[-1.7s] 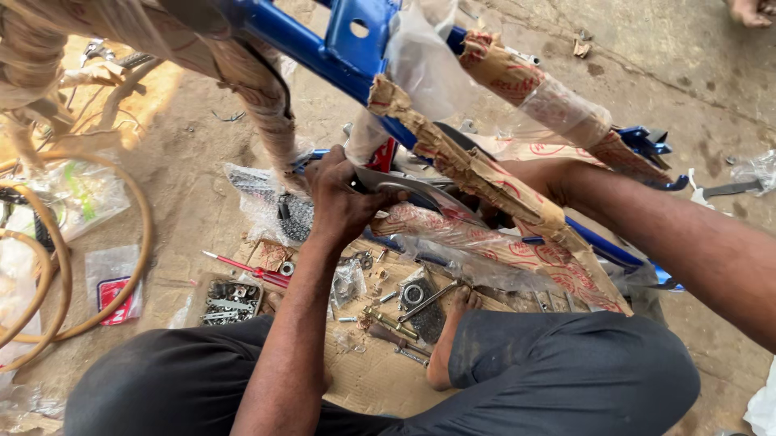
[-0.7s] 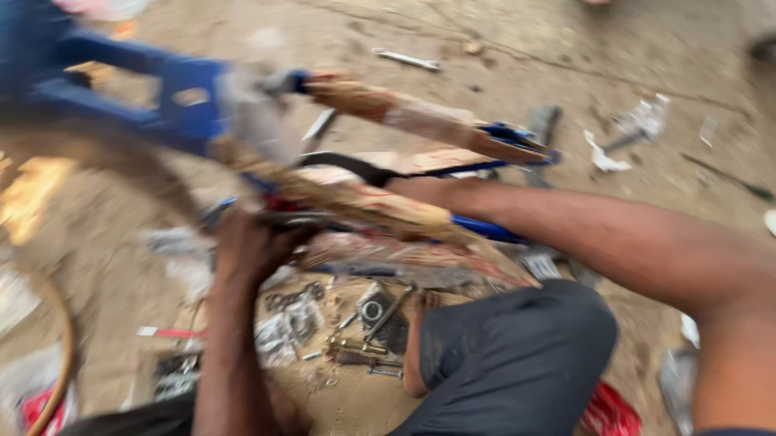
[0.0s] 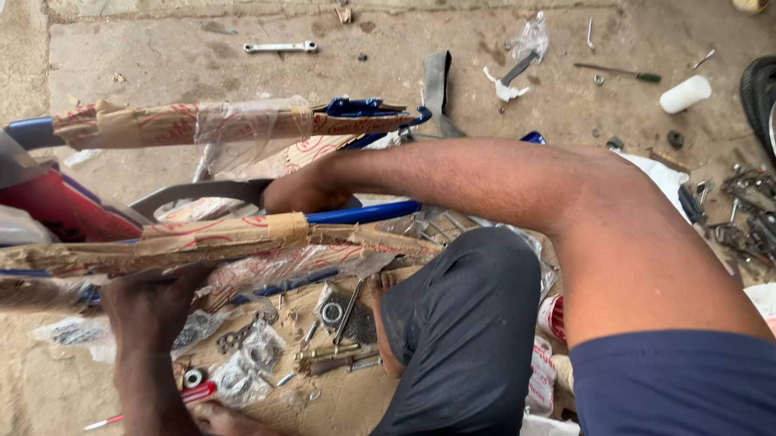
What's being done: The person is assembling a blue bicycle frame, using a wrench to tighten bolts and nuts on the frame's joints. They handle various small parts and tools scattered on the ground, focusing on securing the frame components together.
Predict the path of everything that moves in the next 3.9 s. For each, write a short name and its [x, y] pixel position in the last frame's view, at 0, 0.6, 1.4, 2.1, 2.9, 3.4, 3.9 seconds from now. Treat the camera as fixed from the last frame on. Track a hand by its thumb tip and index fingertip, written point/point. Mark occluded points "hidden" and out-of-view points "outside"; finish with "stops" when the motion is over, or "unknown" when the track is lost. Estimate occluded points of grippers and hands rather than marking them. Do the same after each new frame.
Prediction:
blue bicycle frame wrapped in paper: [115, 218] [102, 214] [123, 220] [194, 231] [185, 209] [225, 211] hidden
left hand: [212, 260]/[188, 244] [206, 258]/[184, 245] [215, 259]/[186, 243] [243, 246]/[209, 238] [241, 236]/[217, 231] [205, 223]/[183, 222] unknown
right hand: [282, 238]/[288, 231] [273, 226]/[283, 229] [277, 240]/[268, 226] [314, 212]/[317, 215] [341, 210]/[334, 209] [397, 240]/[383, 236] [380, 363]/[361, 359]

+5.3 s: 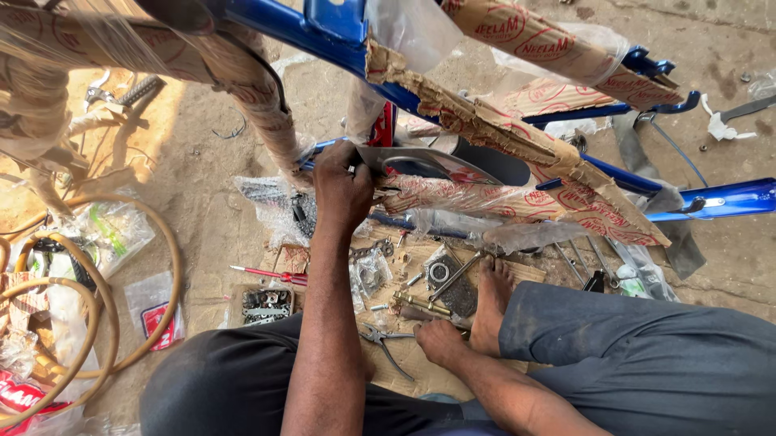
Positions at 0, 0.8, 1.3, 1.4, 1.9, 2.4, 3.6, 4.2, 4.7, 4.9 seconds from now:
blue bicycle frame wrapped in paper: [382, 126] [369, 110] [358, 112] [357, 112] [354, 134] [361, 140] stops
dark-handled wrench tool: [458, 332] [419, 236] [397, 203] [391, 205] [399, 215] [406, 225] [398, 230] [395, 238] [399, 233] [405, 228]
left hand: [359, 164]/[362, 159] [362, 166]/[365, 153] [388, 161]/[368, 151] [390, 164]/[377, 155] [378, 163]/[363, 169] [381, 162]/[369, 175] [394, 174]/[384, 162] [401, 176]/[384, 172] stops
right hand: [426, 339]/[421, 332] [417, 234]/[409, 232] [408, 181]/[399, 186] [401, 176]/[398, 177] [397, 201]/[393, 203] [402, 217]/[395, 233] [412, 203]/[418, 197] [402, 224]/[397, 225] [408, 213]/[403, 216] [416, 216]/[411, 223]

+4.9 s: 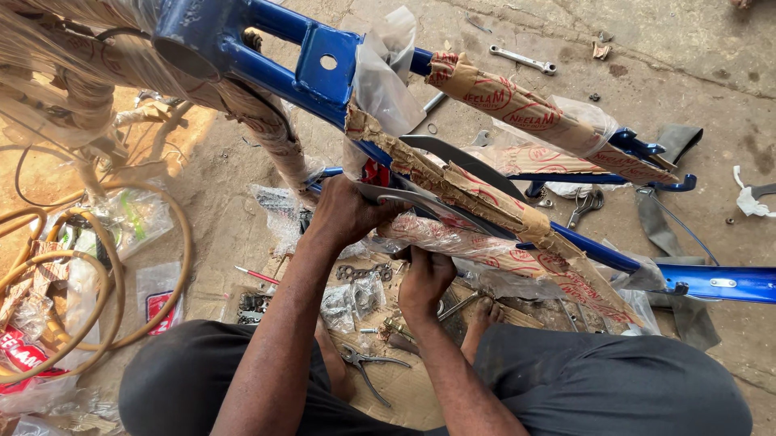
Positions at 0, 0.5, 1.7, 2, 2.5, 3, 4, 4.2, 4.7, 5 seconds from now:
left hand: [405, 206]/[389, 196] [395, 199]/[384, 202] [399, 194]/[387, 192] [404, 196]/[394, 192] [398, 199]/[384, 199] [396, 195]/[382, 196] [404, 200]/[381, 195] [396, 196]/[380, 203] [398, 198]/[382, 191] [389, 193]/[379, 194]
right hand: [417, 244]/[412, 250] [414, 240]/[411, 252] [412, 243]/[411, 242] [408, 251]/[405, 259] [416, 235]/[414, 233] [424, 232]/[429, 227] [419, 247]/[415, 252] [416, 246]/[413, 257] [427, 235]/[432, 227] [421, 235]/[419, 230]

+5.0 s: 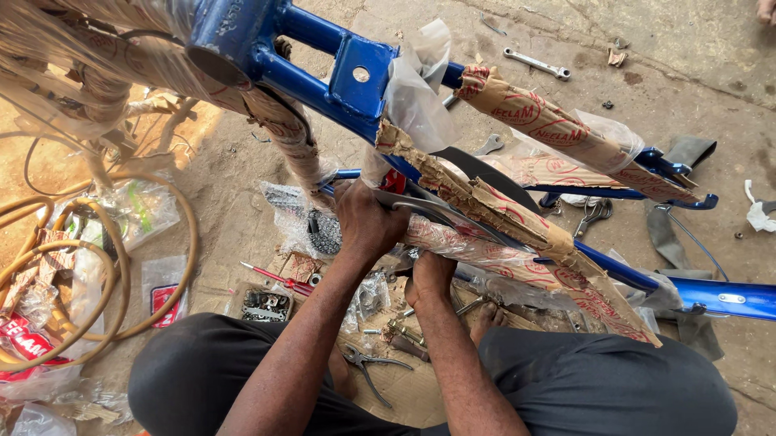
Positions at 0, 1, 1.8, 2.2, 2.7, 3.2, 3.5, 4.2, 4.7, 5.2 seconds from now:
blue bicycle frame wrapped in paper: [394, 178] [397, 176] [397, 179] [406, 165] stops
dark-handled wrench tool: [410, 266] [405, 272] [418, 265] [423, 254] [416, 260] [413, 264] [420, 259] stops
left hand: [401, 195]/[391, 195] [419, 195]/[396, 189] [419, 199]/[395, 195] [426, 196]/[407, 178] [414, 192]/[401, 185] [424, 190]/[405, 191] [427, 192]/[405, 189] [416, 188]/[400, 184] stops
right hand: [429, 238]/[427, 232] [410, 257]/[410, 261] [430, 250]/[427, 252] [446, 224]/[448, 218] [438, 239]/[438, 232] [426, 251]/[428, 253] [433, 245]/[433, 248] [444, 238]/[439, 234] [441, 233]/[436, 234] [429, 237]/[428, 239]

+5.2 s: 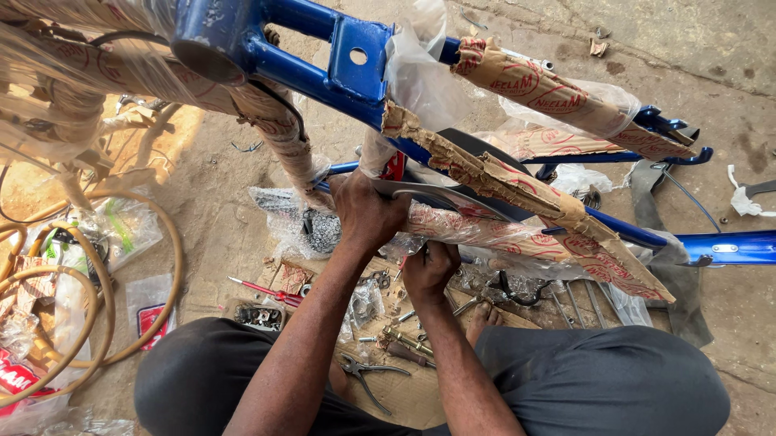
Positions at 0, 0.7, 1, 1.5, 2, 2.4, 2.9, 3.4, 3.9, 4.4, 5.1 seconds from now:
right hand: [421, 235]/[421, 237] [433, 234]/[426, 240] [432, 227]/[429, 212] [433, 219]/[437, 215] [427, 248]/[426, 247] [422, 239]/[414, 247] [422, 233]/[419, 250] [412, 234]/[422, 240] [419, 231]/[419, 233] [406, 227]/[421, 217] [433, 233]/[426, 249]

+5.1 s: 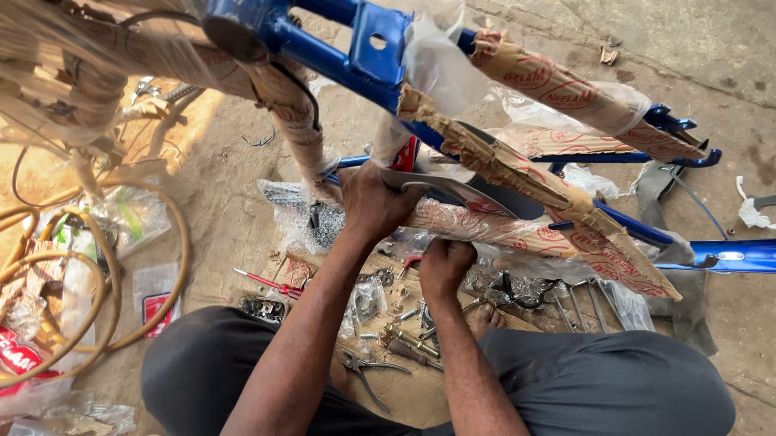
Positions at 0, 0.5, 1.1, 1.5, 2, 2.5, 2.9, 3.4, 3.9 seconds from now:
blue bicycle frame wrapped in paper: [406, 153] [398, 161] [403, 164] [410, 154] [389, 153] [393, 165] [397, 169] [399, 164] [387, 163]
left hand: [425, 187]/[409, 182] [414, 189]/[397, 182] [410, 190]/[398, 184] [419, 182]/[404, 174] [420, 189]/[403, 182] [407, 189]/[393, 191] [412, 186]/[397, 185] [417, 187]/[400, 183] [412, 184]/[395, 192]
right hand: [438, 233]/[430, 249] [439, 220]/[434, 213] [433, 223]/[433, 221] [416, 243]/[415, 249] [427, 225]/[423, 233] [438, 218]/[435, 212] [432, 226]/[427, 228] [412, 240]/[406, 254] [427, 223]/[433, 219]

